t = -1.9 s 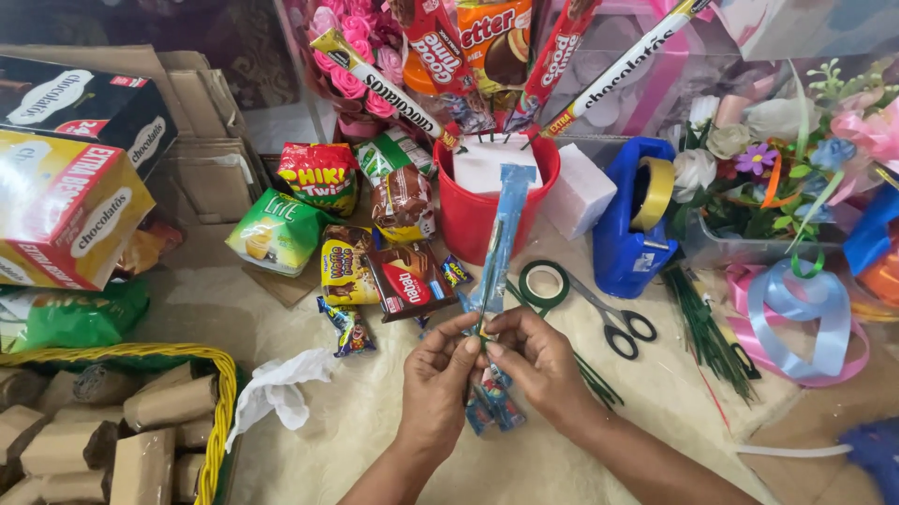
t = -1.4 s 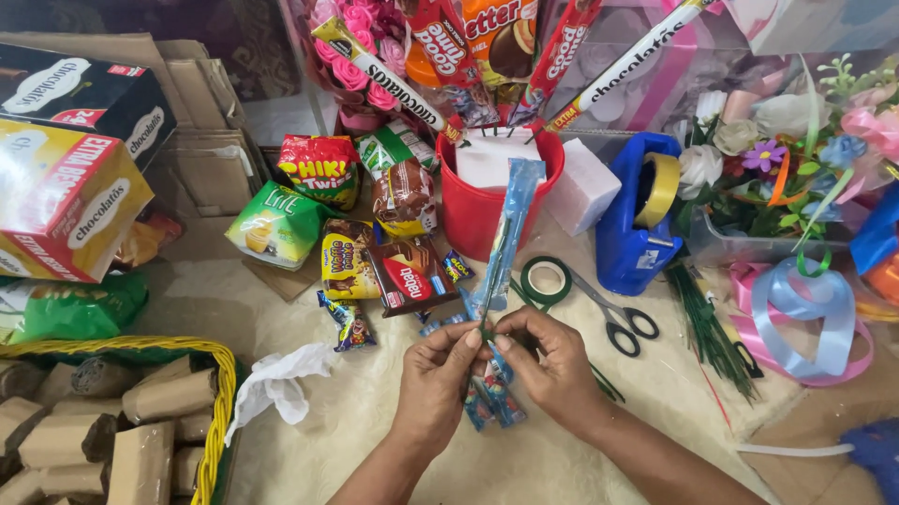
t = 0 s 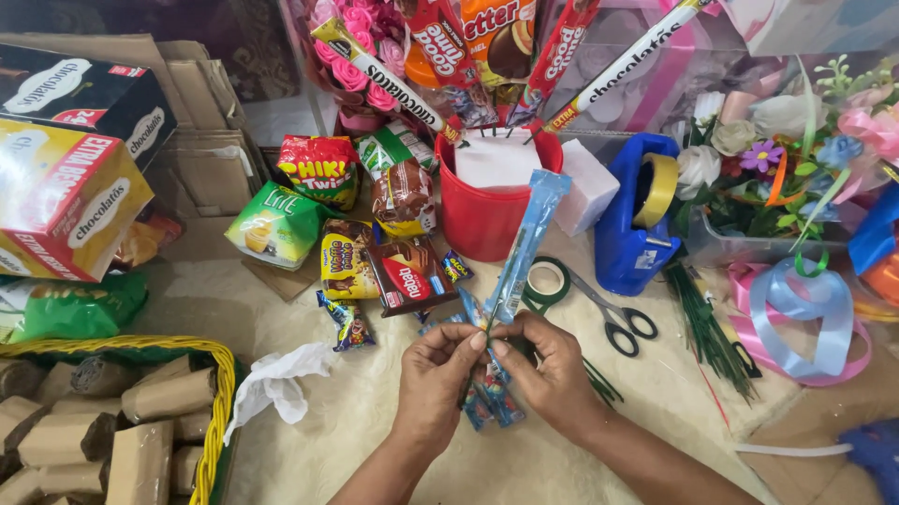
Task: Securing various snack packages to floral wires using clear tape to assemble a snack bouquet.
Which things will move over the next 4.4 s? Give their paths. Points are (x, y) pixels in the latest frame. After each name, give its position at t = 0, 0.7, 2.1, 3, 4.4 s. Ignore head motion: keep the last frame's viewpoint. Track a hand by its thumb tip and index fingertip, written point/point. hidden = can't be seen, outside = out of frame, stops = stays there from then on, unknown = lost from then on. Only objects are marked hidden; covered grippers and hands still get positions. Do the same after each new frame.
blue snack stick on green wire: (524, 248) (538, 253) (512, 250) (462, 259) (458, 260)
left hand: (483, 337)/(480, 336) (491, 347)/(489, 348) (485, 341)/(483, 356) (489, 341)/(490, 345) (495, 345)/(492, 334)
right hand: (496, 343)/(493, 338) (494, 345)/(495, 346) (496, 345)/(490, 339) (496, 349)/(503, 356) (485, 345)/(481, 352)

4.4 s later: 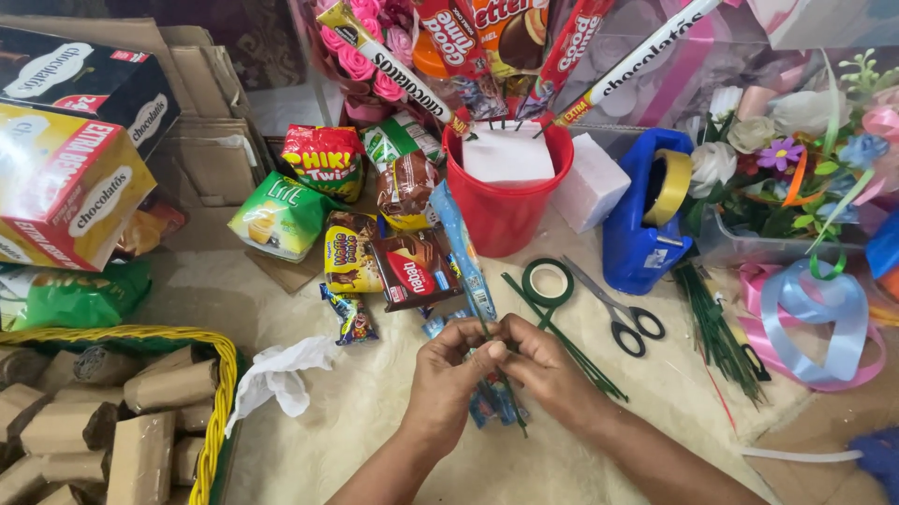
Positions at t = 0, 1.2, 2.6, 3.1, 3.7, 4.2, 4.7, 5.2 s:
blue snack stick on green wire: (464, 255) (455, 259) (460, 254) (461, 254) (448, 254) (451, 243) (426, 247) (430, 241)
left hand: (499, 343)/(497, 332) (491, 341)/(495, 353) (489, 345)/(494, 345) (499, 352)/(487, 357) (480, 336)/(494, 343) (488, 341)/(475, 348) (474, 333)/(492, 334) (485, 338)/(479, 338)
right hand: (490, 343)/(486, 350) (496, 362)/(473, 351) (493, 367)/(504, 380) (489, 364)/(500, 382) (491, 367)/(495, 381) (492, 359)/(504, 376) (493, 364)/(499, 376) (492, 356)/(495, 369)

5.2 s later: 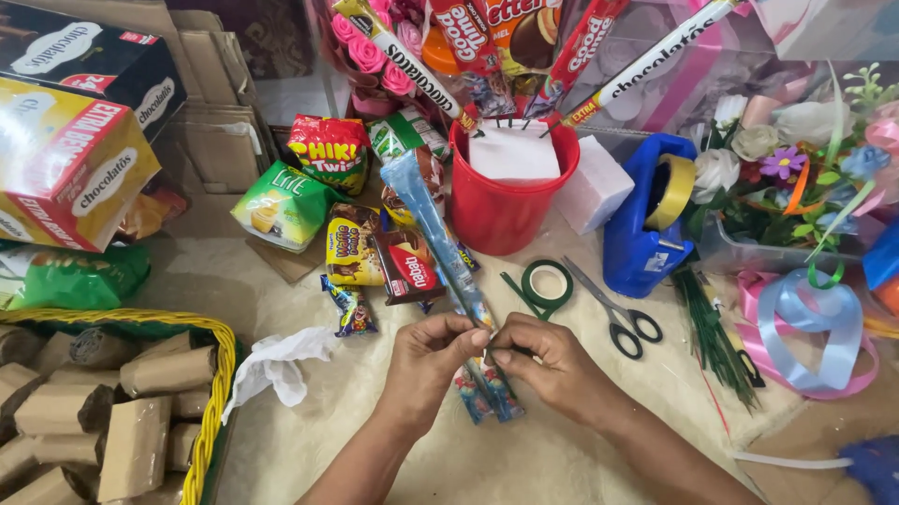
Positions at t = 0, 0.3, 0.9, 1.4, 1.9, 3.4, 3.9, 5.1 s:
blue snack stick on green wire: (435, 236) (423, 241) (439, 224) (414, 233) (422, 225) (400, 215) (379, 223) (375, 204)
left hand: (487, 334)/(481, 335) (482, 330)/(497, 329) (482, 332)/(473, 329) (479, 333)/(479, 314) (479, 330)/(481, 332) (481, 330)/(482, 332) (487, 332)/(472, 334) (474, 327)/(472, 324)

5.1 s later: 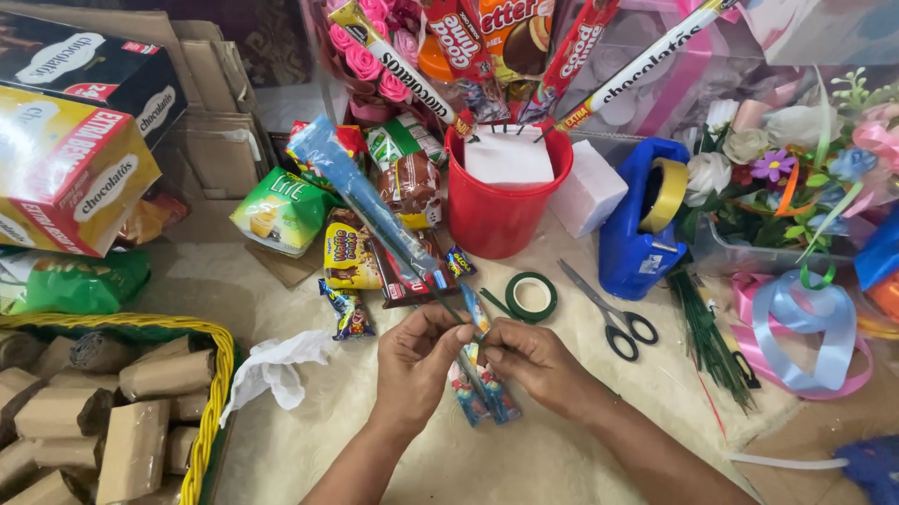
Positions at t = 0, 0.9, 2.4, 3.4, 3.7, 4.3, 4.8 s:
blue snack stick on green wire: (372, 208) (330, 230) (337, 224) (331, 237) (335, 235) (326, 267) (307, 281)
left hand: (471, 328)/(468, 325) (473, 334)/(480, 319) (474, 330)/(455, 328) (463, 321)/(462, 305) (470, 328)/(457, 328) (470, 327)/(469, 308) (462, 327)/(459, 310)
right hand: (485, 351)/(491, 369) (490, 347)/(505, 364) (489, 346)/(501, 364) (491, 329)/(486, 350) (489, 341)/(499, 356) (492, 336)/(501, 352) (607, 320)/(618, 318)

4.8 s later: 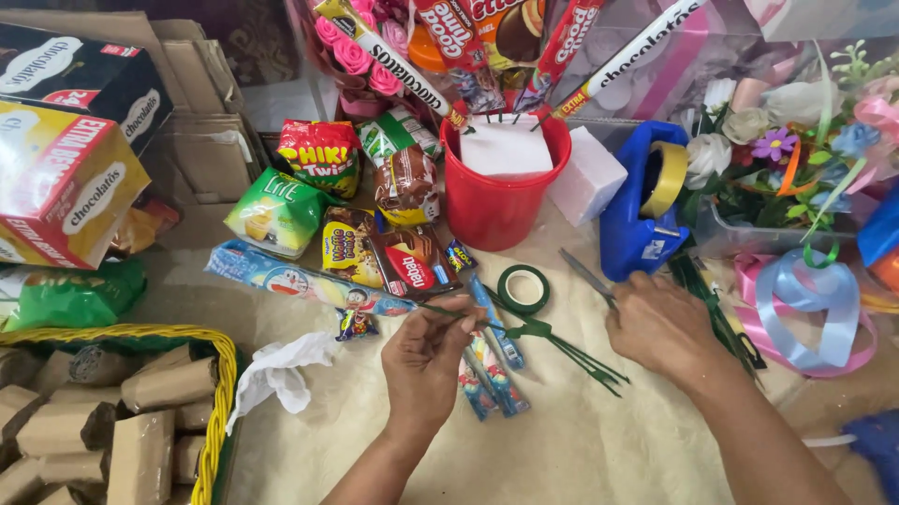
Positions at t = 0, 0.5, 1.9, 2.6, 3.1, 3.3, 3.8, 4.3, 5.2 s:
blue snack stick on green wire: (309, 283) (304, 281) (284, 299) (293, 308) (302, 304) (302, 306) (303, 305) (311, 298) (459, 268)
black-handled scissors: (607, 295) (615, 306) (526, 397) (528, 376) (530, 376) (533, 376) (533, 377) (538, 378) (605, 296)
left hand: (469, 323)/(465, 307) (465, 319)/(461, 302) (454, 313)/(449, 305) (462, 318)/(456, 309) (467, 322)/(462, 318) (468, 321)/(462, 314) (468, 320)/(465, 320) (470, 320)/(465, 320) (521, 372)/(526, 361)
right hand: (614, 310)/(624, 307) (631, 338)/(638, 320) (541, 437)/(513, 408) (541, 397)/(513, 383) (541, 398)/(515, 387) (544, 395)/(521, 390) (545, 398)/(520, 389) (550, 395)/(525, 390) (605, 327)/(625, 292)

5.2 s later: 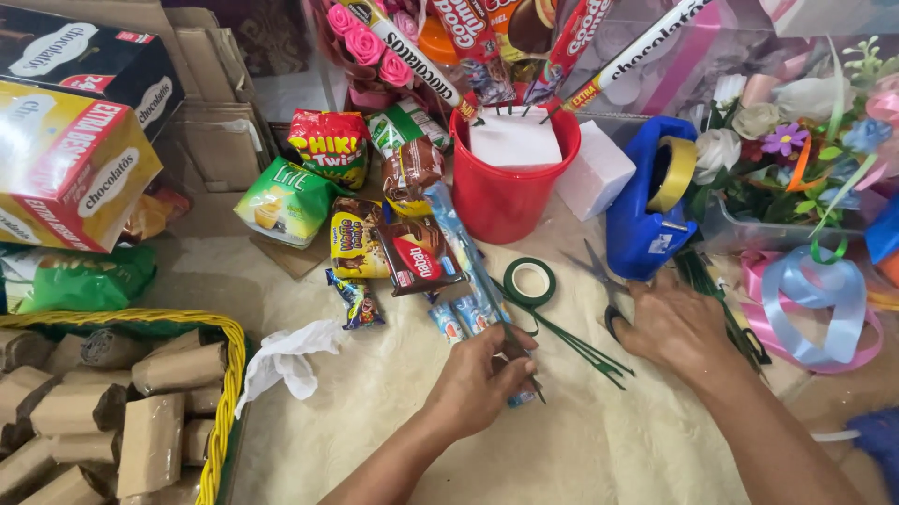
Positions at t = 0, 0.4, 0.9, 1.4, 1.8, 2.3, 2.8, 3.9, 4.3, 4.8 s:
blue snack stick on green wire: (466, 258) (505, 271) (522, 272) (563, 271) (571, 267) (565, 282) stops
blue snack stick packet: (500, 311) (500, 311) (500, 311) (500, 311) (500, 311) (508, 314) (496, 295) (460, 287) (453, 286) (458, 294)
green floral wire: hidden hidden hidden hidden hidden hidden hidden (544, 329) (555, 365) (558, 428)
left hand: (527, 360)/(532, 350) (544, 390)/(543, 383) (554, 400)/(546, 392) (570, 412)/(562, 384) (532, 360)/(529, 332) (515, 321)/(508, 312) (500, 303)/(492, 294) (464, 294)/(453, 272) (455, 291)/(441, 256) (462, 308)/(440, 259)
right hand: (610, 319)/(629, 284) (619, 310)/(622, 304) (578, 318)/(584, 329) (556, 349)/(553, 346) (584, 335)/(580, 324) (595, 336)/(592, 334) (594, 333)/(589, 330) (574, 358)/(582, 356) (567, 377)/(574, 377) (648, 476)/(608, 439)

